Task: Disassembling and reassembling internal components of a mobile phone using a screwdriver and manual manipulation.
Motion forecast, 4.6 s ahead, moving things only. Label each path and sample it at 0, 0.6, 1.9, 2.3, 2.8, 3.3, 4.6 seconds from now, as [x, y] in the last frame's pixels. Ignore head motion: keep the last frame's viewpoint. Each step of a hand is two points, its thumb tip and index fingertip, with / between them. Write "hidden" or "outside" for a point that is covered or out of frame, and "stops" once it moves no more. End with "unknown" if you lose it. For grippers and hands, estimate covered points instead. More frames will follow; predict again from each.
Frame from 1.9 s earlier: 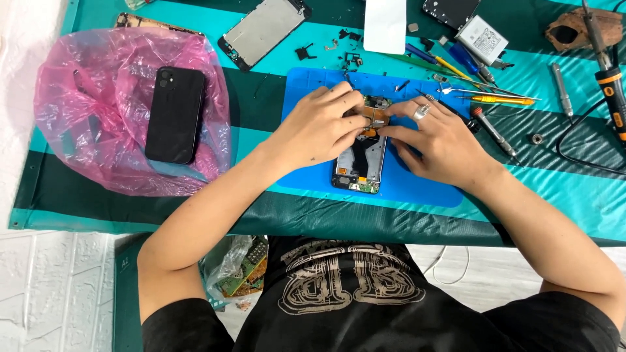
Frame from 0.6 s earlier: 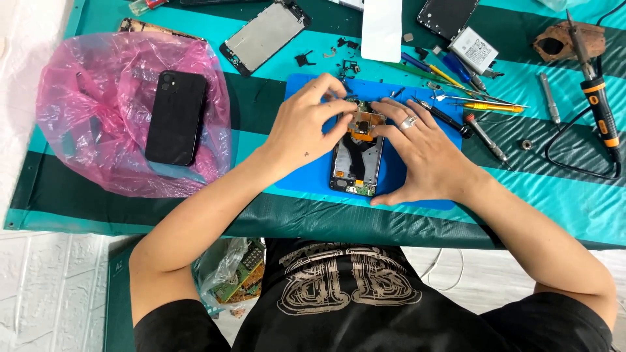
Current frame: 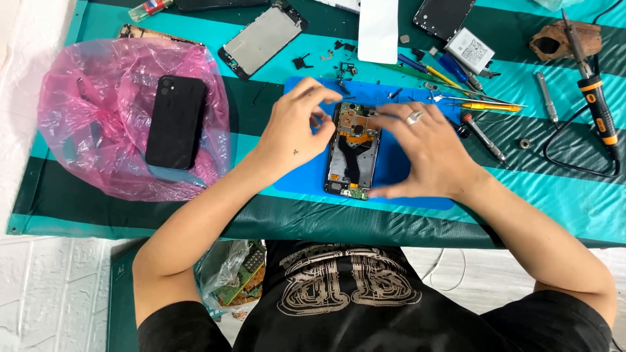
opened phone with exposed circuit board: [353, 150] [353, 148] [368, 128] [381, 113] [373, 120] [362, 114] [287, 60]
left hand: [326, 118]/[342, 101] [321, 120]/[334, 99] [346, 116]/[337, 86] [371, 142]/[370, 114] [372, 135]/[369, 116] [366, 124]/[363, 97] [294, 64]/[282, 39]
right hand: [366, 196]/[373, 119] [423, 118]/[403, 106] [391, 139]/[401, 99] [399, 135]/[410, 103] [389, 143]/[398, 110] [388, 150]/[391, 101] [500, 56]/[499, 55]

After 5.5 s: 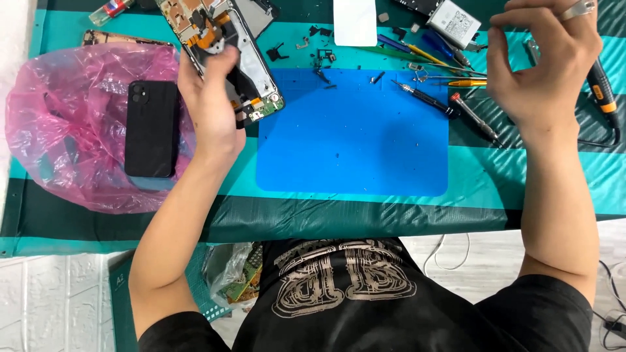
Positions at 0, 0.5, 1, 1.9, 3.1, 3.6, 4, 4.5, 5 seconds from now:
opened phone with exposed circuit board: [221, 51] [237, 60] [270, 68] [289, 87] [309, 99] stops
left hand: [223, 53]/[209, 29] [234, 59]/[223, 32] [247, 70]/[248, 39] [304, 89]/[285, 52] [317, 96]/[307, 65] [309, 90]/[306, 63] stops
right hand: [496, 22]/[497, 25] [487, 30]/[488, 30] [483, 32]/[482, 33] [472, 38]/[472, 38] [450, 52]/[451, 48] [438, 59]/[439, 60] [407, 90]/[408, 86] [400, 99]/[401, 93] [397, 104]/[397, 95]

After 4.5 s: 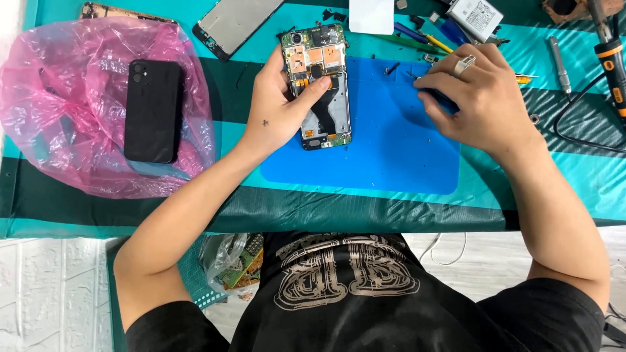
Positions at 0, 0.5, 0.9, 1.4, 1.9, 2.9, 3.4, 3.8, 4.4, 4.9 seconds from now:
opened phone with exposed circuit board: [318, 86] [317, 87] [337, 92] [417, 55] [483, 30] [548, 33] [551, 27] [543, 25] [463, 48] [404, 94]
phone screen panel with grey metal backing: [236, 20] [236, 20] [236, 20] [236, 20] [249, 9] [249, 15] [249, 17] [259, 10] [246, 25] [246, 25]
left hand: [326, 79]/[316, 49] [326, 78]/[316, 50] [335, 104]/[325, 49] [310, 82]/[314, 40] [246, 36]/[225, 17] [256, 47]/[217, 7] [257, 46]/[220, 7] [285, 54]/[264, 19] [338, 88]/[339, 52] [370, 138]/[387, 98]
right hand: [416, 91]/[418, 84] [412, 95]/[413, 86] [397, 122]/[383, 84] [442, 80]/[441, 66] [514, 32]/[497, 28] [602, 39]/outside [619, 13]/outside [610, 16]/outside [505, 58]/[422, 48] [461, 109]/[382, 76]

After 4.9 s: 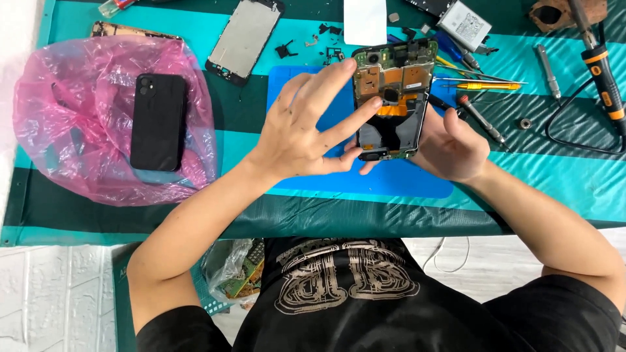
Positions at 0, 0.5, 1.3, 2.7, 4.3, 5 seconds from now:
opened phone with exposed circuit board: [393, 101] [383, 100] [383, 104] [371, 124] [353, 172] [353, 181]
left hand: [363, 143]/[377, 105] [367, 138]/[375, 89] [352, 122]/[361, 99] [264, 59]/[229, 27] unknown
right hand: [446, 113]/[373, 85] [410, 134]/[375, 91] [368, 145]/[395, 93] [367, 159]/[353, 121] [364, 198]/[339, 176] [368, 206]/[339, 183]

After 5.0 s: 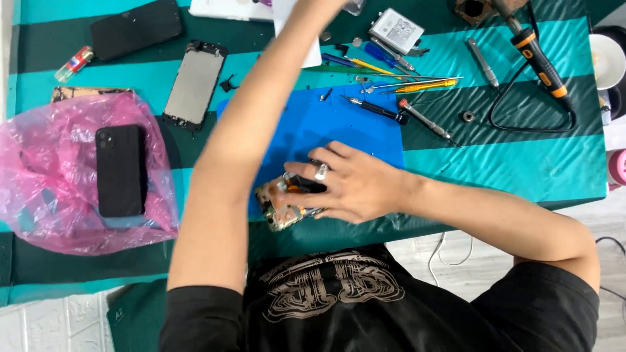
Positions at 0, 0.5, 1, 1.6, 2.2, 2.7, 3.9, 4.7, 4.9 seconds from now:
opened phone with exposed circuit board: [293, 196] [305, 140] [327, 103] [349, 81] [327, 99] [322, 102] [324, 146] [297, 120] [289, 113]
black phone back cover: hidden [228, 66] [269, 101] [265, 95] [283, 112] [272, 103] hidden [278, 141] [272, 135]
right hand: [310, 218]/[281, 199] [310, 174]/[291, 144] [346, 109]/[332, 94] [366, 77]/[352, 62] [344, 96]/[340, 69] [338, 103]/[339, 72] [350, 145]/[354, 142] [347, 138]/[328, 123] [357, 131]/[323, 114]

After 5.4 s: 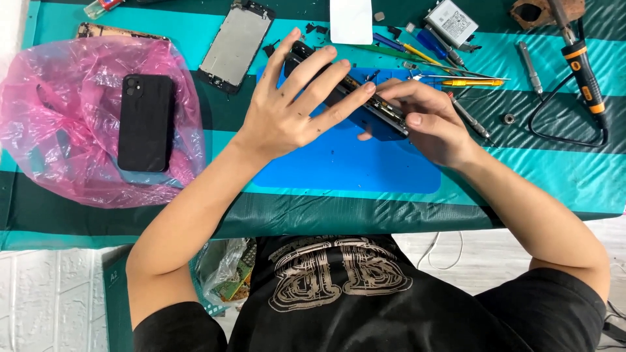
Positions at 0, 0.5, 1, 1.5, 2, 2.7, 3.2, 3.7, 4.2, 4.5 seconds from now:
opened phone with exposed circuit board: [354, 88] [369, 86] [361, 119] [360, 124] [360, 123] [366, 146] hidden hidden hidden hidden
black phone back cover: [347, 102] [352, 110] [326, 61] [306, 51] [317, 66] [362, 119] [378, 126] [374, 129] [362, 128] [363, 128]
left hand: [349, 77]/[372, 83] [339, 128]/[353, 75] [325, 93]/[308, 43] [309, 81]/[276, 25] [318, 98]/[292, 37] [363, 146]/[357, 88] [365, 149]/[372, 96] [342, 152]/[354, 104] [326, 158]/[342, 91] [308, 156]/[331, 91]
right hand: [408, 118]/[381, 100] [409, 81]/[375, 84] [404, 81]/[385, 88] [404, 85]/[392, 86] [458, 50]/[453, 47] [390, 153]/[398, 111] [398, 149]/[401, 115] [403, 156]/[397, 113] [394, 154]/[387, 112] [394, 154]/[386, 114]

